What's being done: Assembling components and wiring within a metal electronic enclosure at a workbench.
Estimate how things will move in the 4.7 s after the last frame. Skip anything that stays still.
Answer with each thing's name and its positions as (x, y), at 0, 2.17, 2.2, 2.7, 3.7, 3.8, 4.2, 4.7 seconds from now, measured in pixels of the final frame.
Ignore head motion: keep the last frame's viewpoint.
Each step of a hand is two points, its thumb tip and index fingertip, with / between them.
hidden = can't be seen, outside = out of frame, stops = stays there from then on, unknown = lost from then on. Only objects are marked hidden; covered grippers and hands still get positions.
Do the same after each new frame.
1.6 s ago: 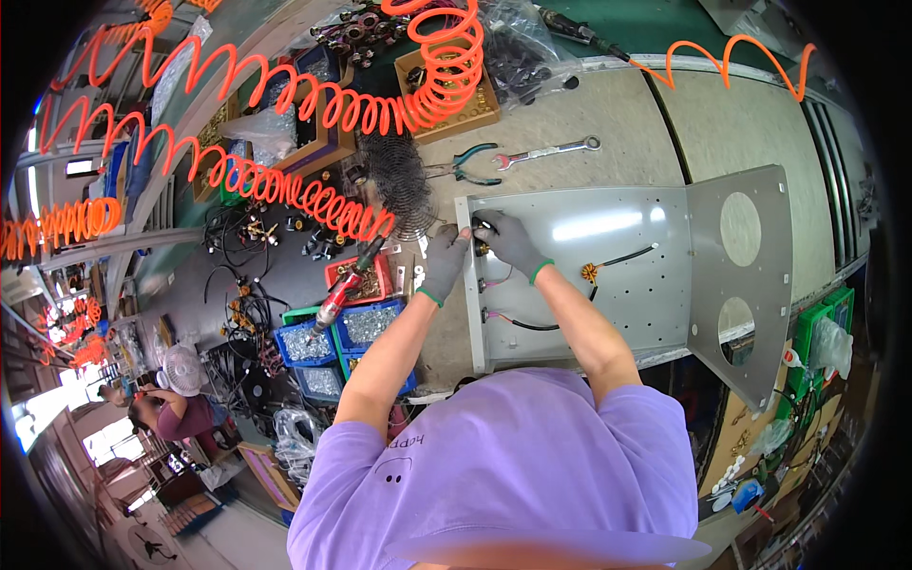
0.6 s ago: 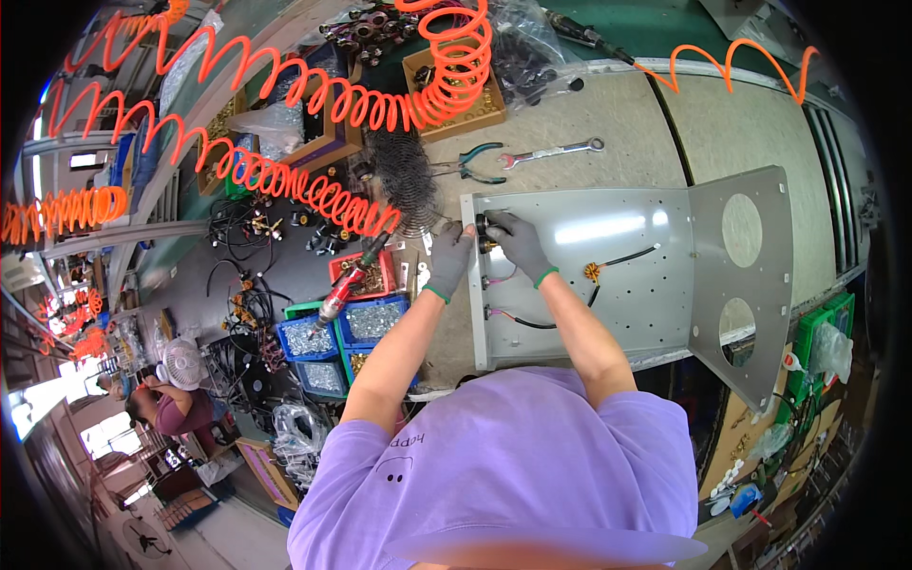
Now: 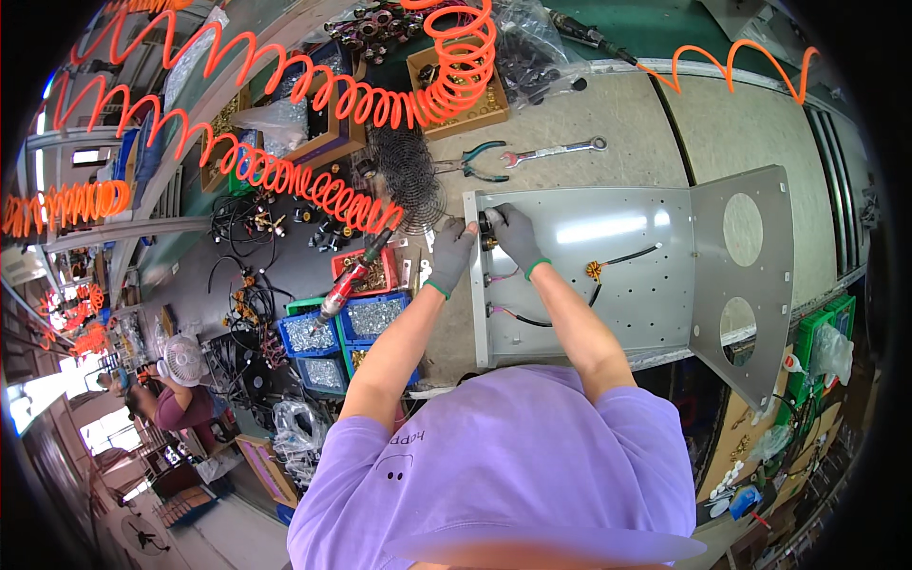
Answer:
black and brass bulkhead fitting: hidden (515, 266) (514, 265) (499, 272) (485, 269) (484, 272) (484, 277) (456, 311)
small retaining nut: hidden hidden hidden hidden (499, 271) (498, 273) (498, 278) (509, 310)
left hand: (474, 225)/(468, 235) (511, 292)/(509, 277) (510, 292)/(508, 277) (506, 288)/(492, 272) (483, 276)/(479, 276) (483, 277)/(482, 276) (482, 284)/(480, 284) (452, 314)/(457, 314)
right hand: (492, 213)/(494, 214) (533, 257)/(513, 260) (532, 257)/(512, 260) (517, 261)/(507, 268) (501, 275)/(503, 260) (495, 281)/(496, 271) (497, 285)/(492, 264) (506, 320)/(504, 303)

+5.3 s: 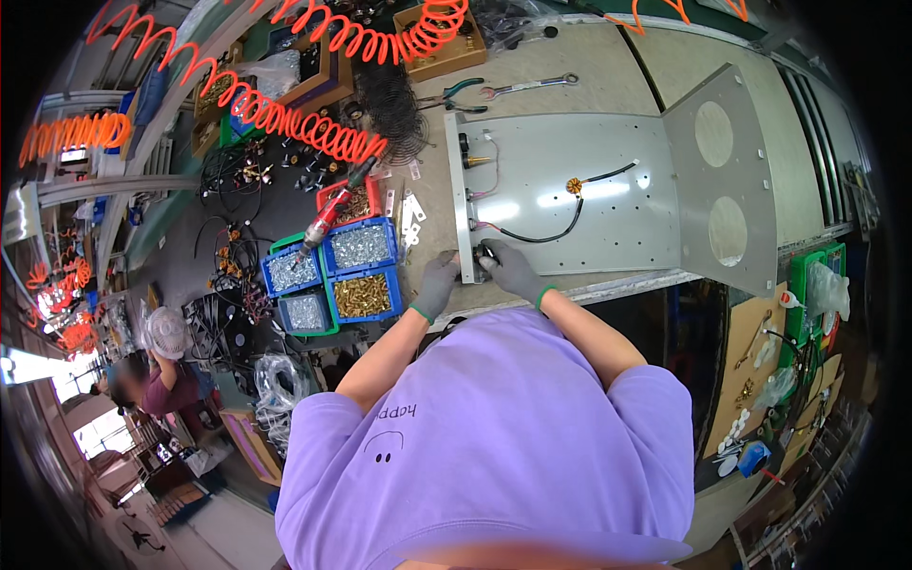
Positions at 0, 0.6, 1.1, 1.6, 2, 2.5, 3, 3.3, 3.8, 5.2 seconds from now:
black pneumatic ratchet wrench: hidden hidden hidden hidden hidden hidden hidden hidden outside (545, 190)
left hand: (460, 255)/(467, 254) (471, 258)/(464, 263) (469, 255)/(464, 259) (469, 256)/(462, 264) (471, 255)/(463, 263) (471, 256)/(463, 261) (471, 258)/(464, 259) (472, 260)/(466, 261) (451, 213)/(440, 207) (426, 222)/(426, 213)
right hand: (483, 259)/(484, 241) (479, 254)/(480, 246) (485, 255)/(484, 240) (483, 243)/(486, 240) (483, 237)/(489, 233) (492, 242)/(492, 237) (491, 253)/(490, 243) (488, 251)/(486, 242) (488, 196)/(487, 202) (536, 189)/(530, 194)

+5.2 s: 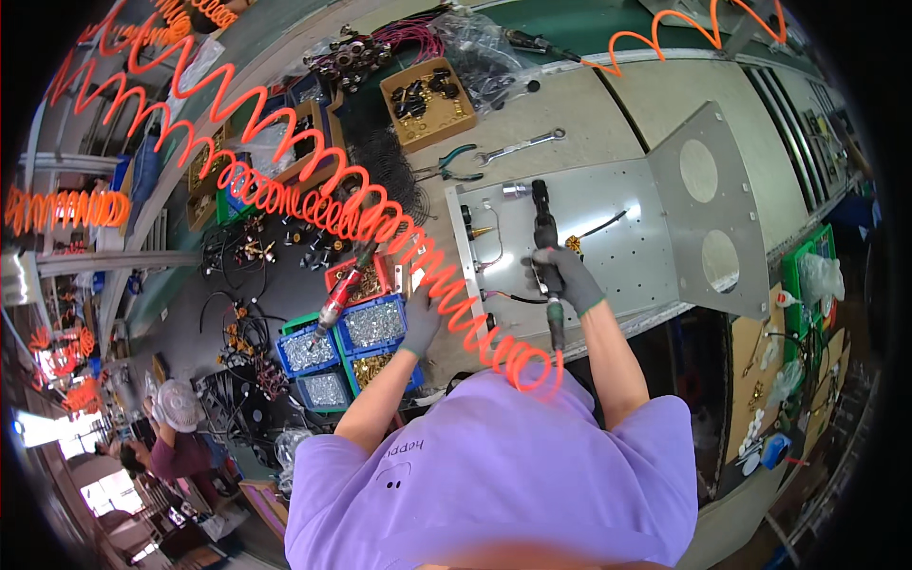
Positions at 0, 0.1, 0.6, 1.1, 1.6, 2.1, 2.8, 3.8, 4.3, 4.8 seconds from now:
black pneumatic ratchet wrench: (547, 249) (548, 248) (533, 279) (521, 271) (519, 273) (518, 271) (575, 323) (530, 371) (531, 368) (531, 364)
left hand: (436, 293)/(435, 284) (455, 268)/(450, 255) (477, 254)/(459, 229) (477, 245)/(460, 213) (476, 248)/(460, 219) (474, 245)/(463, 215) (507, 308)/(493, 260) (486, 314)/(486, 324) (477, 308)/(484, 318) (479, 305)/(478, 317)
right hand: (540, 252)/(534, 257) (538, 232)/(533, 237) (524, 263)/(520, 264) (510, 257)/(508, 259) (507, 262)/(506, 266) (505, 262)/(505, 263) (565, 309)/(560, 312) (519, 384)/(523, 376) stops

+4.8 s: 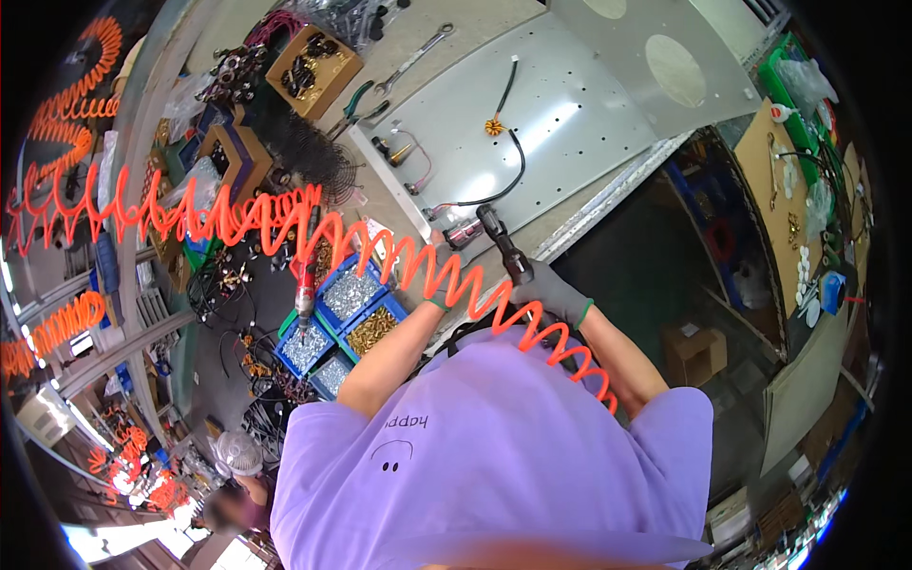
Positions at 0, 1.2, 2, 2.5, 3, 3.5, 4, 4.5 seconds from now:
black pneumatic ratchet wrench: (520, 274) outside hidden hidden hidden hidden hidden hidden
red-handled brush: (854, 299) (854, 299) (854, 299) (854, 299) (854, 299) (864, 321) (846, 331) (836, 336)
small metal plate with holes: hidden hidden hidden hidden hidden (723, 196) (796, 236) (802, 249)
left hand: (444, 235)/(450, 248) (459, 237)/(448, 250) (387, 205)/(378, 208) (357, 202)/(359, 197) (388, 239)/(397, 238) (724, 199)/(720, 197) (796, 240)/(792, 239) (803, 250)/(799, 251)
right hand: (513, 301)/(515, 286) outside (551, 173)/(546, 167) (729, 297)/(732, 289) (837, 296)/(845, 297) (857, 323)/(868, 323) (846, 312)/(835, 311) (838, 321)/(835, 315)

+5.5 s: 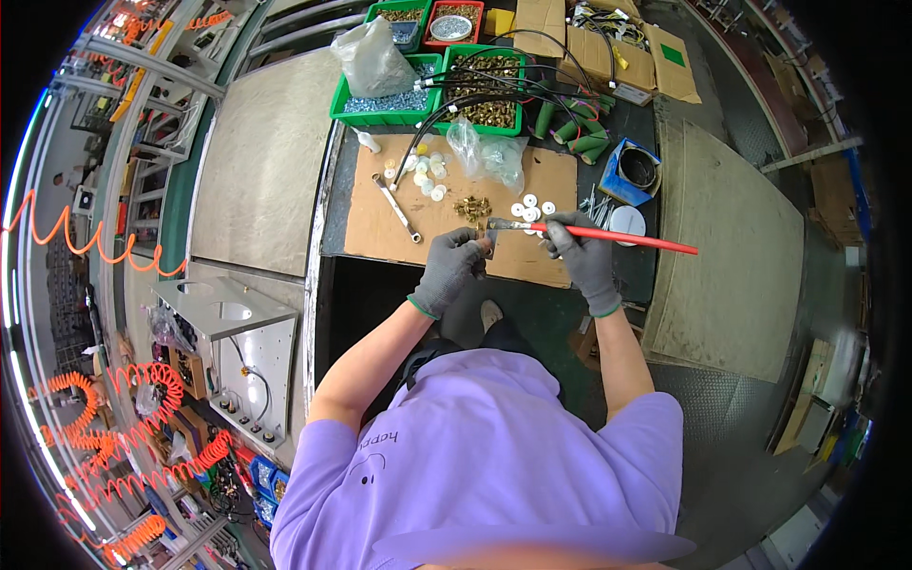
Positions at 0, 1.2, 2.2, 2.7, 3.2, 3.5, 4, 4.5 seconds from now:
red-handled brush: (594, 235) (660, 212) (683, 200) (586, 248) (581, 250) (578, 256) (573, 255) (577, 262)
small metal plate with holes: (487, 244) (471, 232) (468, 222) (476, 225) (472, 234) stops
left hand: (488, 241)/(489, 252) (468, 235)/(471, 246) (461, 224)/(467, 231) (468, 222)/(466, 235) (461, 231)/(462, 245) (462, 235)/(464, 247) (456, 234)/(458, 247) (454, 234)/(456, 245)
right hand: (551, 228)/(547, 223) (627, 189)/(627, 182) (672, 182)/(667, 184) (549, 237)/(541, 232) (539, 242)/(534, 241) (530, 249)/(526, 248) (537, 246)/(530, 243) (541, 253)/(534, 248)

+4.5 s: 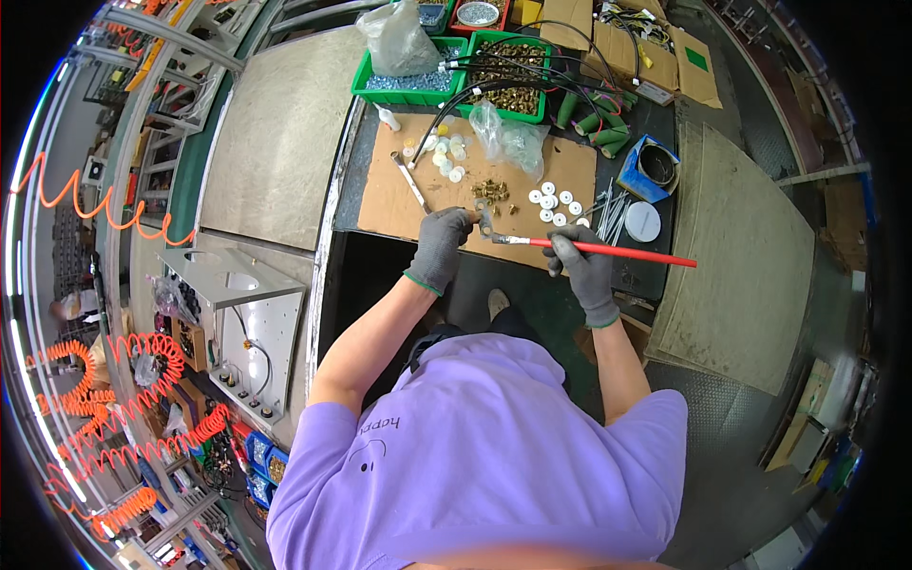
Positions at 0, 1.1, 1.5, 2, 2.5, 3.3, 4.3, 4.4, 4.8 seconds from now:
red-handled brush: (594, 249) (595, 249) (591, 256) (692, 190) (722, 158) (688, 169) stops
small metal plate with holes: (484, 219) (488, 223) (487, 226) (466, 230) (424, 264) (352, 305) (212, 380) (214, 376) hidden
left hand: (472, 214)/(473, 225) (474, 216)/(476, 229) (475, 218)/(476, 229) (456, 230)/(454, 243) (413, 265)/(415, 278) (348, 309)/(355, 310) (233, 389)/(231, 383) (232, 382)/(231, 377) (236, 378)/(237, 372)
right hand: (559, 238)/(552, 233) (558, 238)/(553, 234) (549, 245)/(543, 245) (703, 187)/(712, 172) (728, 156)/(729, 141) (657, 196)/(661, 184) (263, 356)/(260, 355) (260, 354)/(256, 354) (262, 383)/(253, 380)

